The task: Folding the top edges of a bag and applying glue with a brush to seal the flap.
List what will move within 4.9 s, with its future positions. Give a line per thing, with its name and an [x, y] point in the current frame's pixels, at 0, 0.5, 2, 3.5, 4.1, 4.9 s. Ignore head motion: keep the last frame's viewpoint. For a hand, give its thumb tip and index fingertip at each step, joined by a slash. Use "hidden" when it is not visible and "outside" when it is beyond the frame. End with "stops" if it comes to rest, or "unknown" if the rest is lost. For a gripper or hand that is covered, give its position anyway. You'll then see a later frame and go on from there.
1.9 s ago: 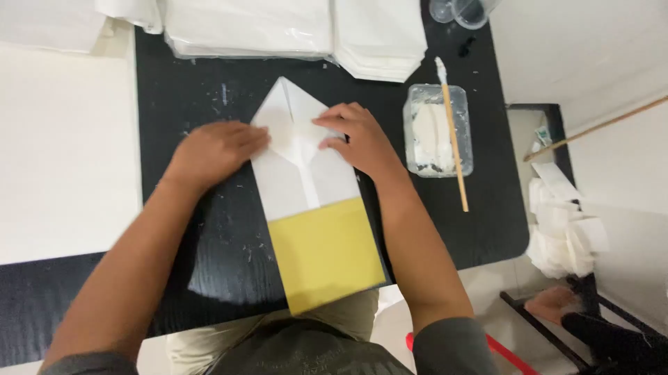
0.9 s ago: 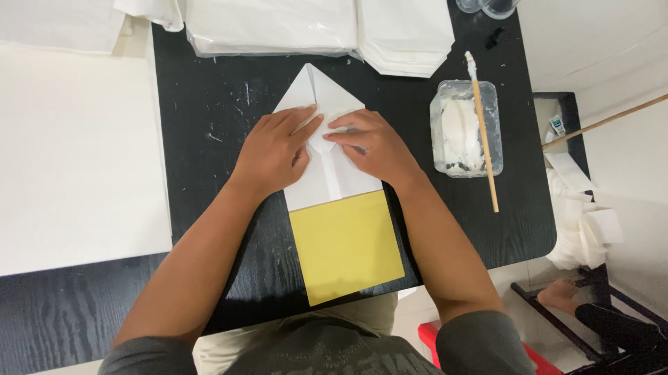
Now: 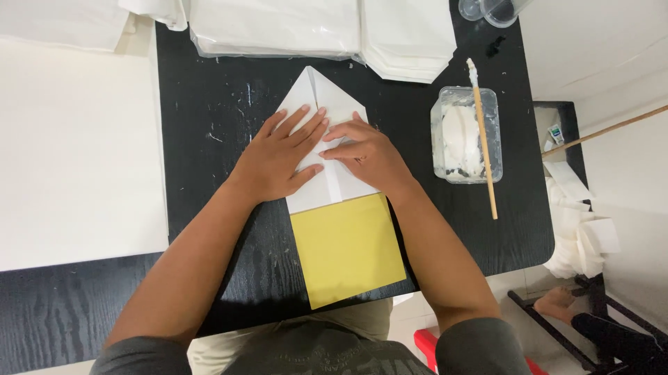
white and yellow paper bag: [334, 195] [334, 196] [328, 207] [333, 199] [332, 197] [344, 210]
left hand: [322, 167]/[328, 123] [325, 172]/[327, 123] [321, 153]/[323, 140] [320, 137]/[301, 109] [318, 134]/[306, 122] [328, 156]/[319, 144]
right hand: [328, 156]/[320, 157] [332, 153]/[324, 156] [352, 131]/[365, 122] [341, 141]/[367, 87] [349, 134]/[373, 85] [344, 131]/[368, 125]

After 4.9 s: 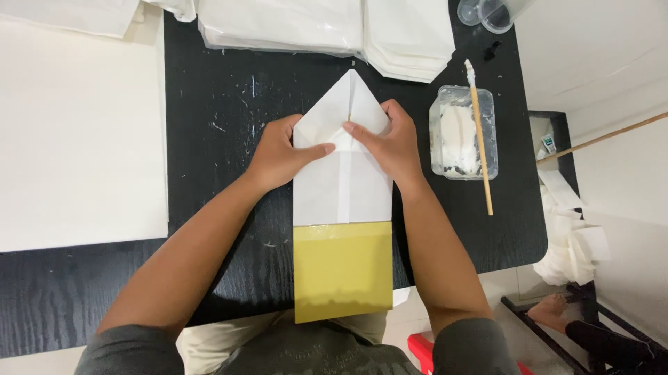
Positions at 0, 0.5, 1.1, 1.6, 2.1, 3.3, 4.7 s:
white and yellow paper bag: [343, 202] [335, 229] [332, 230] [334, 230] [348, 221] stops
left hand: [330, 147]/[321, 136] [330, 140]/[320, 138] [327, 133]/[324, 137] [331, 130]/[324, 132] [310, 129]/[310, 121] [335, 153]/[345, 139] [319, 141]/[322, 134]
right hand: [346, 125]/[369, 120] [313, 159]/[336, 147] [305, 161]/[330, 121] [310, 160]/[332, 119] [329, 150]/[351, 109] [328, 150]/[347, 110] [324, 147]/[342, 107]

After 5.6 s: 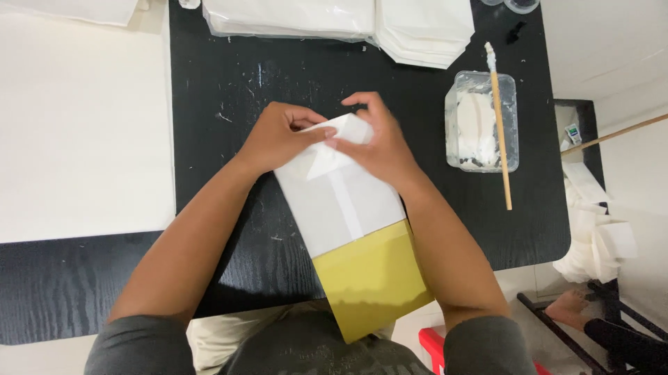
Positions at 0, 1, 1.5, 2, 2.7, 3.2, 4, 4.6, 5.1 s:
white and yellow paper bag: [352, 220] [358, 209] [364, 198] [355, 189] [355, 188] [356, 188] [356, 189] [355, 189] [358, 212]
long wooden glue brush: [500, 126] [500, 126] [500, 126] [502, 119] [571, 102] [633, 89] [577, 88] [619, 102] [524, 98]
left hand: [331, 135]/[330, 128] [332, 119]/[328, 89] [343, 144]/[335, 124] [335, 134]/[338, 119] [335, 135]/[337, 119] [337, 134]/[337, 120] [336, 136]/[339, 120] [335, 138]/[327, 100] [353, 172]/[370, 118]
right hand: [326, 149]/[337, 107] [355, 112]/[362, 86] [422, 103]/[403, 84] [508, 124]/[488, 123] [561, 91]/[574, 85] [642, 88]/[623, 82] [550, 87]/[548, 82] [614, 98]/[615, 97] [535, 89]/[536, 86]

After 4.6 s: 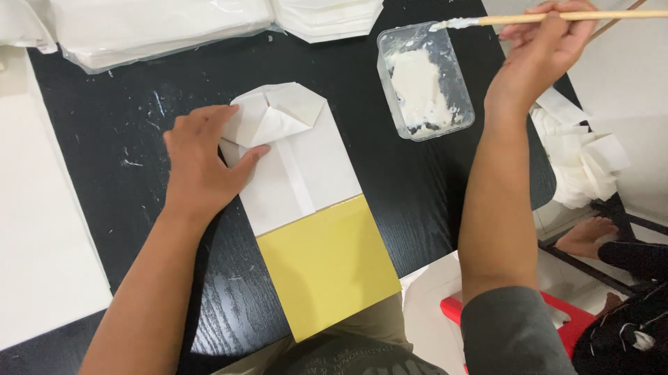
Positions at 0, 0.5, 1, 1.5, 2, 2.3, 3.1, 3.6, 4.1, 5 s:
white and yellow paper bag: [304, 200] [309, 228] [307, 229] [308, 229] [312, 230] [312, 230] [312, 230] [313, 231] [312, 230] [307, 204]
long wooden glue brush: [558, 17] [451, 43] [415, 64] [418, 61] [392, 88] [378, 98] [379, 99] [382, 99] [393, 89] [406, 82]
left hand: [262, 151]/[239, 112] [292, 184]/[285, 119] [320, 180]/[302, 143] [307, 168]/[311, 142] [347, 221]/[316, 173] [357, 233]/[327, 180] [357, 240]/[332, 194] [360, 241]/[332, 194] [360, 240]/[334, 191] [355, 210]/[330, 169]
right hand: [553, 14]/[553, 12] [459, 30]/[461, 26] [423, 53]/[430, 47] [422, 50]/[430, 50] [366, 89]/[389, 83] [331, 125]/[350, 112] [332, 129]/[346, 114] [334, 129]/[347, 113] [331, 128]/[343, 113] [336, 118]/[347, 106]

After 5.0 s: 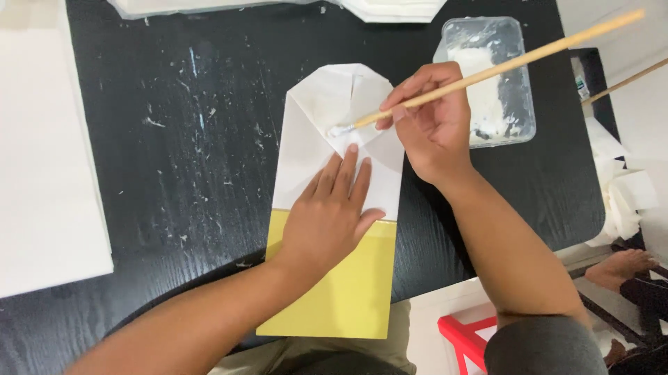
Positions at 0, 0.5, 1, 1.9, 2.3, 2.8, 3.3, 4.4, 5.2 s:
long wooden glue brush: [486, 74] [501, 60] [486, 67] [478, 66] [487, 60] [515, 56] [495, 61] [523, 61] [512, 65]
left hand: [385, 212]/[366, 162] [385, 210]/[368, 158] [385, 210]/[368, 158] [384, 210]/[369, 163] [384, 212]/[370, 164] [384, 209]/[369, 167] [325, 144]/[343, 123] [325, 151]/[338, 133] [325, 151]/[336, 133]
right hand: [392, 105]/[409, 93] [403, 102]/[423, 90] [417, 89]/[441, 70] [410, 92]/[428, 75] [415, 93]/[430, 73] [426, 99]/[448, 64] [415, 110]/[429, 73] [423, 106]/[434, 80] [411, 111]/[421, 91]

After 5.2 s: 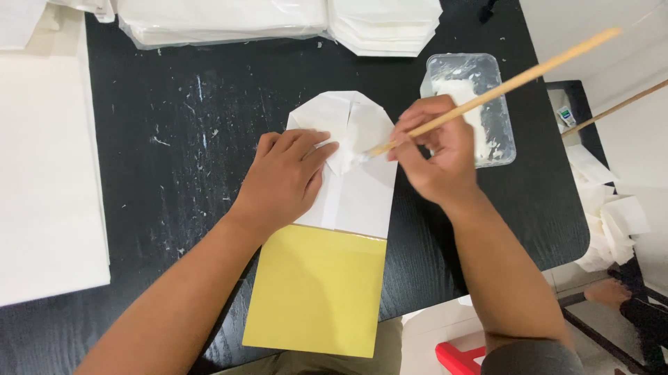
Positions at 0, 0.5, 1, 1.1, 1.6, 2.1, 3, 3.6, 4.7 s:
long wooden glue brush: [486, 96] [501, 100] [531, 93] [546, 94] [579, 77] [511, 83] [481, 108] [473, 120] [473, 120]
left hand: [319, 171]/[330, 154] [321, 170]/[330, 154] [320, 171]/[330, 154] [322, 166]/[336, 148] [322, 165]/[335, 148] [336, 176]/[335, 137] [330, 175]/[323, 134] [301, 157]/[298, 126] [307, 145]/[307, 127]
right hand: [398, 134]/[405, 117] [409, 130]/[415, 117] [431, 115]/[440, 108] [467, 92]/[485, 91] [583, 68]/[610, 42] [499, 87]/[482, 85] [428, 138]/[408, 117] [348, 164]/[317, 113] [331, 145]/[327, 97]

